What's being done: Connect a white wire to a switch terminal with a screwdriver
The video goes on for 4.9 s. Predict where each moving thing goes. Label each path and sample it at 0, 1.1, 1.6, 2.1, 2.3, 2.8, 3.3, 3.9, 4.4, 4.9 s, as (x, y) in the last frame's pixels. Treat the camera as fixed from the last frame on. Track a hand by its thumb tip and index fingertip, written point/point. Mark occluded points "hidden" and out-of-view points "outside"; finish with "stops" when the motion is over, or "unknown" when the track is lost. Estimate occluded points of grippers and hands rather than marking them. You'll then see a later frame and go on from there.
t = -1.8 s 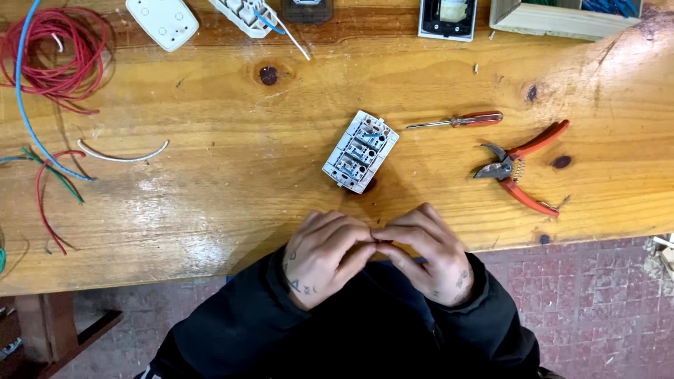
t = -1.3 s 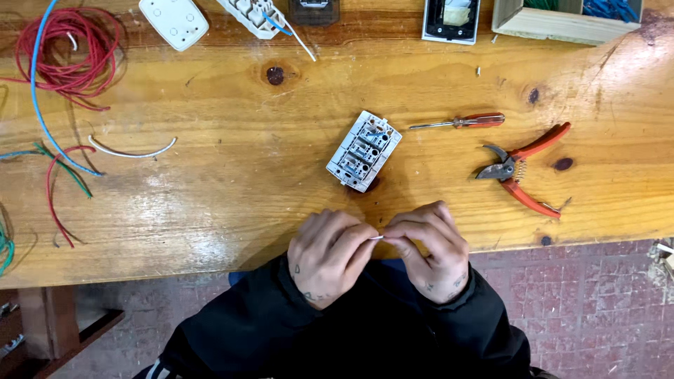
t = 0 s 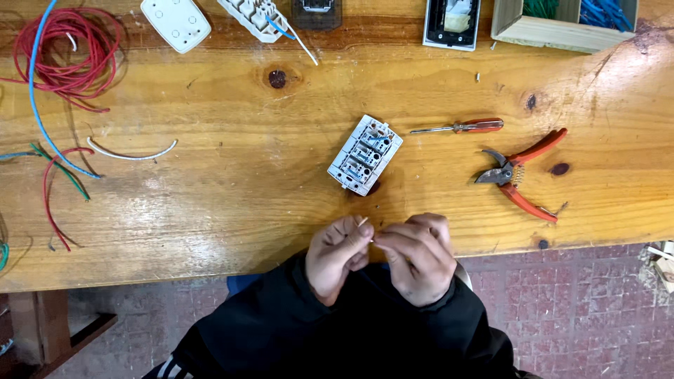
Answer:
short white wire: (364, 223) (368, 238) (365, 234) (367, 236) (369, 237) (367, 238) (343, 219) (369, 245) (371, 247) (369, 241)
left hand: (371, 224)/(357, 246) (376, 235)/(374, 233) (374, 229)/(372, 225) (375, 237)/(374, 233) (376, 238)/(374, 233) (375, 238)/(372, 237) (349, 222)/(348, 217) (374, 239)/(372, 234) (372, 241)/(370, 239) (373, 246)/(366, 238)
right hand: (379, 238)/(376, 238) (384, 236)/(381, 234) (390, 234)/(386, 227) (381, 238)/(387, 231) (384, 237)/(392, 232) (466, 231)/(489, 257) (450, 227)/(469, 222) (373, 252)/(370, 231) (375, 248)/(378, 246) (374, 246)/(376, 239)

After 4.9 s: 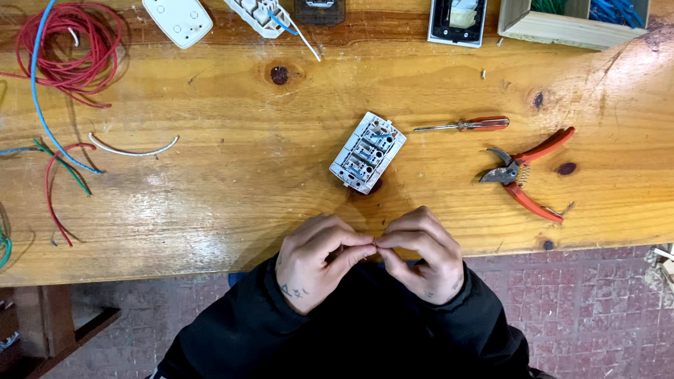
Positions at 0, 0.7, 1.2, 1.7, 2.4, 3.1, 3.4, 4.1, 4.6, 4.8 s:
short white wire: (372, 243) (368, 244) (354, 224) (368, 225) (382, 227) (348, 234) (362, 233) (403, 212) (390, 173) (385, 172)
left hand: (376, 248)/(369, 240) (367, 241)/(376, 213) (363, 232)/(350, 242) (372, 223)/(355, 235) (364, 229)/(372, 219) (344, 215)/(336, 211) (352, 225)/(353, 222) (354, 182)/(337, 141) (371, 199)/(354, 150) (366, 194)/(352, 133)
right hand: (377, 248)/(379, 241) (386, 234)/(384, 234) (387, 232)/(395, 205) (378, 230)/(371, 216) (388, 232)/(397, 232) (437, 228)/(414, 216) (397, 236)/(387, 224) (406, 217)/(399, 203) (398, 181)/(399, 169) (391, 177)/(391, 167)

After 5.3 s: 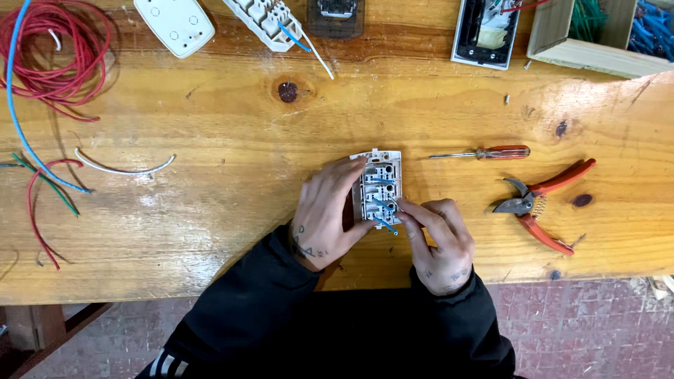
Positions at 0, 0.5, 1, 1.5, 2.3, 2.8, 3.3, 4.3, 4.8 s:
left hand: (377, 220)/(364, 161) (376, 214)/(368, 170) (378, 218)/(371, 171) (380, 219)/(367, 163) (382, 218)/(365, 160) (381, 217)/(366, 162) (380, 219)/(365, 161) (378, 217)/(370, 162) (344, 184)/(344, 154)
right hand: (405, 211)/(402, 200) (407, 213)/(403, 205) (399, 213)/(398, 200) (395, 211)/(390, 199) (395, 210)/(392, 195) (390, 211)/(391, 194) (387, 216)/(389, 202) (388, 209)/(390, 192) (419, 205)/(418, 184)

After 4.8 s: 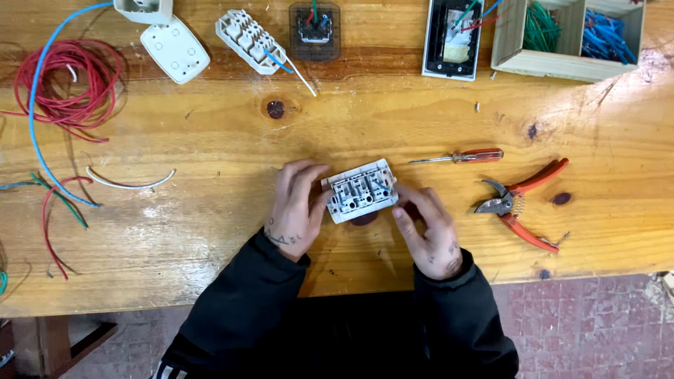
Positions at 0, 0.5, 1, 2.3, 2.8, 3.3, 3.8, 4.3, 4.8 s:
orange-handled shears: (511, 202) (511, 202) (511, 202) (511, 202) (414, 280) (358, 278) (353, 292) (330, 290) (327, 298)
curved white wire: (132, 186) (132, 186) (132, 186) (366, 265) (357, 254) (346, 254) (340, 259) (299, 242) (298, 250)
left hand: (329, 192)/(327, 164) (313, 192)/(315, 183) (243, 247)/(240, 237) (348, 277)/(362, 276) (348, 271)/(350, 274) (321, 272)/(317, 267) (323, 276)/(304, 268) (305, 269)/(294, 242) (309, 280)/(309, 262)
right hand: (399, 208)/(397, 188) (405, 208)/(396, 198) (424, 214)/(422, 236) (506, 237)/(536, 172) (422, 307)/(420, 259) (351, 294)/(356, 258) (342, 299)/(339, 276) (323, 323)/(312, 299) (321, 329)/(311, 311)

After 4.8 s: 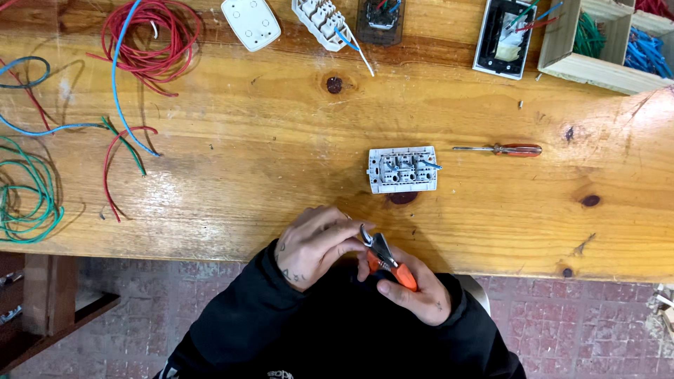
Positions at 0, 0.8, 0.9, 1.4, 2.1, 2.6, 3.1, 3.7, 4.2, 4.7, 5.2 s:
orange-handled shears: (383, 259) (377, 260) (367, 267) (396, 269) (387, 273) (415, 276) (408, 254) (406, 251) (432, 254) (555, 195) (565, 195)
curved white wire: (354, 216) (355, 227) (341, 216) hidden hidden (357, 213) hidden hidden (407, 236) (416, 235) (434, 236)
short white wire offcut: hidden hidden (342, 209) (222, 150) (217, 151) stops
left hand: (363, 244)/(369, 223) (347, 215)/(354, 217) (334, 207)/(343, 204) (205, 126)/(205, 121) (209, 169)/(206, 169) (347, 228)/(359, 214) (386, 245)/(389, 238) (379, 235)/(387, 236) (386, 233)/(398, 235) (407, 239)/(406, 231) (423, 239)/(419, 234)
right hand: (379, 284)/(363, 272) (368, 283)/(356, 291) (372, 299)/(347, 283) (402, 299)/(374, 285) (395, 302)/(367, 285) (392, 286)/(395, 248) (394, 266)/(409, 229) (399, 257)/(411, 229) (427, 257)/(440, 228) (523, 213)/(559, 194) (430, 239)/(432, 231)

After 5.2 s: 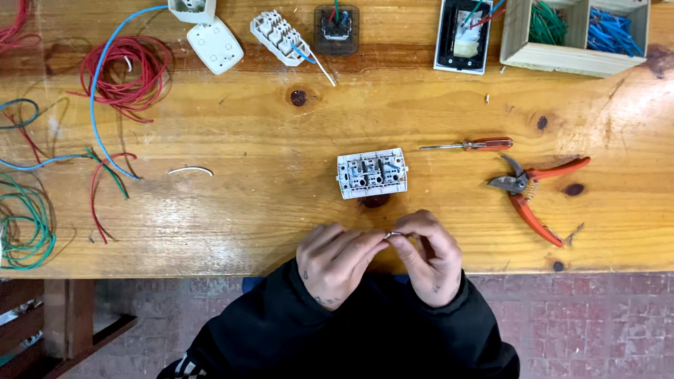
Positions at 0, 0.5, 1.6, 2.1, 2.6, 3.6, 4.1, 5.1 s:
orange-handled shears: (524, 183) (524, 183) (524, 183) (524, 183) (524, 183) (533, 231) (416, 246) (504, 236)
curved white wire: (388, 236) (391, 249) (389, 245) (390, 255) (364, 258) (379, 234) (398, 236) (407, 250)
left hand: (385, 240)/(379, 235) (382, 248)/(388, 263) (385, 249)/(380, 244) (381, 256)/(385, 272) (356, 266)/(363, 280) (374, 248)/(380, 246) (389, 252)/(383, 252) (403, 261)/(398, 260)
right hand: (394, 239)/(396, 231) (401, 244)/(396, 241) (401, 245)/(400, 240) (404, 249)/(398, 250) (521, 221)/(523, 217) (528, 245)/(531, 211) (395, 255)/(419, 221) (484, 230)/(506, 209)

